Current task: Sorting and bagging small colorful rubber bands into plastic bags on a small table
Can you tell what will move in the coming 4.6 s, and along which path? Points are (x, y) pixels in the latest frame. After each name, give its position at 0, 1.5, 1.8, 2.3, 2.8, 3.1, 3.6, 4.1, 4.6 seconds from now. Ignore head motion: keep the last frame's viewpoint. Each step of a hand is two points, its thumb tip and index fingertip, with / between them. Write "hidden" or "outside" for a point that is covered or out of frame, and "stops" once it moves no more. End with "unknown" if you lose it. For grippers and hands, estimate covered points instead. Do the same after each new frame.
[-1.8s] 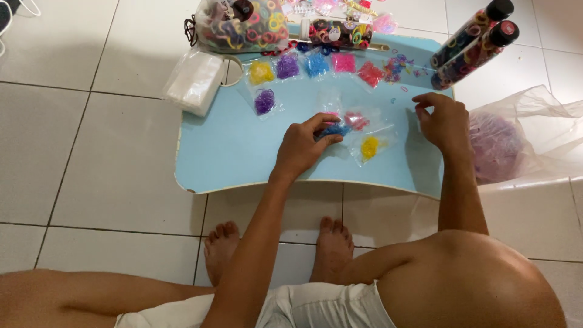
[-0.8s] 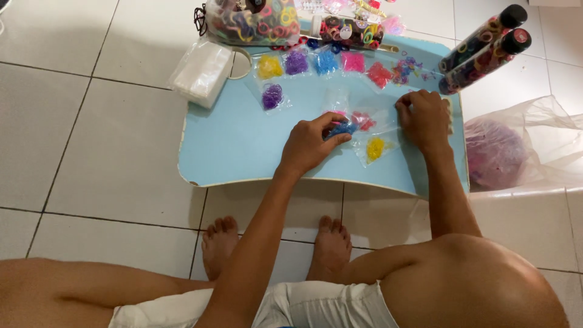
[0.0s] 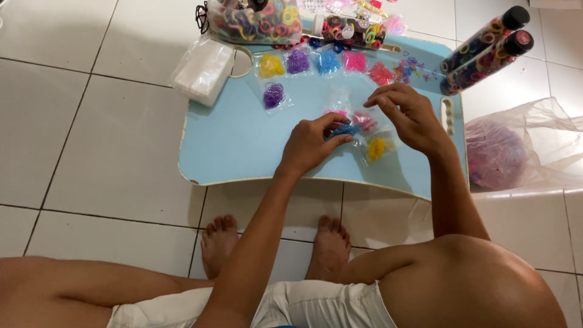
small plastic bag of blue rubber bands: (344, 130) hidden (295, 129) stops
small plastic bag of red rubber bands: (364, 121) (364, 121) (364, 121) (372, 104) (349, 135) (347, 134) (344, 128) (345, 131) (345, 134)
left hand: (350, 137)/(347, 119) (310, 123)/(300, 99) (346, 144)/(347, 133) (353, 145)/(351, 132) (362, 143)/(360, 112) (360, 143)/(357, 114) (360, 140)/(351, 111) stops
right hand: (377, 98)/(369, 105) (411, 97)/(410, 98) (388, 113)/(389, 115) (398, 95)/(399, 95) (377, 117)/(375, 117) (383, 111)/(387, 113) (436, 82)/(425, 78) (401, 85)/(410, 72) (412, 100)/(415, 94)

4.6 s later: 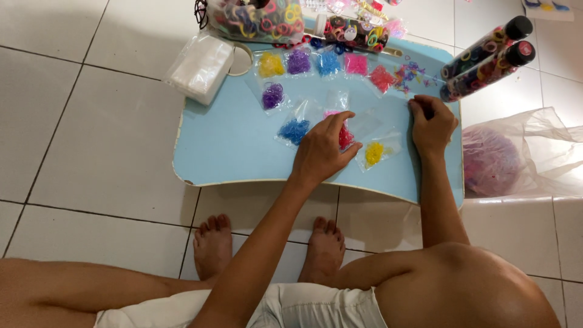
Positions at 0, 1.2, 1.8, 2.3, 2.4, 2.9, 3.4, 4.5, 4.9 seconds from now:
left hand: (357, 144)/(353, 112) (357, 146)/(357, 120) (358, 147)/(358, 119) (358, 147)/(357, 120) (357, 147)/(357, 119) (356, 146)/(357, 117) (359, 145)/(355, 116) (363, 146)/(352, 111) (301, 135)/(285, 116)
right hand: (412, 103)/(415, 97) (388, 119)/(385, 117) (412, 95)/(420, 88) (414, 92)/(416, 89) (414, 92)/(415, 90) (417, 95)/(419, 100) (412, 112)/(418, 106) (410, 111)/(413, 113) (419, 108)/(420, 111)

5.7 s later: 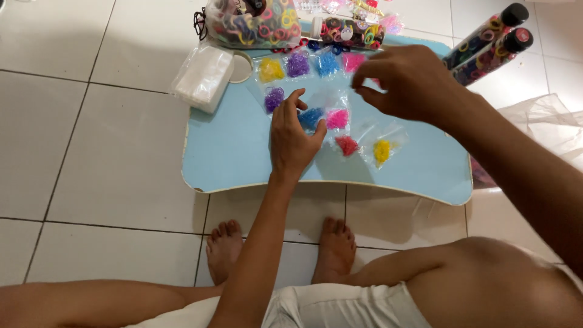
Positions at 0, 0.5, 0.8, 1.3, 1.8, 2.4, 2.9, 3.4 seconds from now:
small plastic bag of blue rubber bands: (311, 118) (310, 121) (311, 121) (317, 122) (308, 119) (295, 117) stops
tiny pinkish-red rubber band: hidden hidden (402, 104) (402, 104) (402, 104) (399, 107) (376, 118) hidden
left hand: (321, 121)/(304, 92) (318, 127)/(310, 95) (316, 129)/(311, 94) (322, 127)/(315, 95) (314, 120)/(301, 91) (356, 148)/(345, 112) (355, 156)/(344, 128) (355, 148)/(345, 119)
right hand: (358, 88)/(356, 89) (336, 104)/(321, 108) (404, 63)/(388, 66) (409, 103)/(408, 100) (413, 105)/(415, 98) (398, 112)/(403, 110) (374, 122)/(374, 122) (369, 103)/(358, 117)

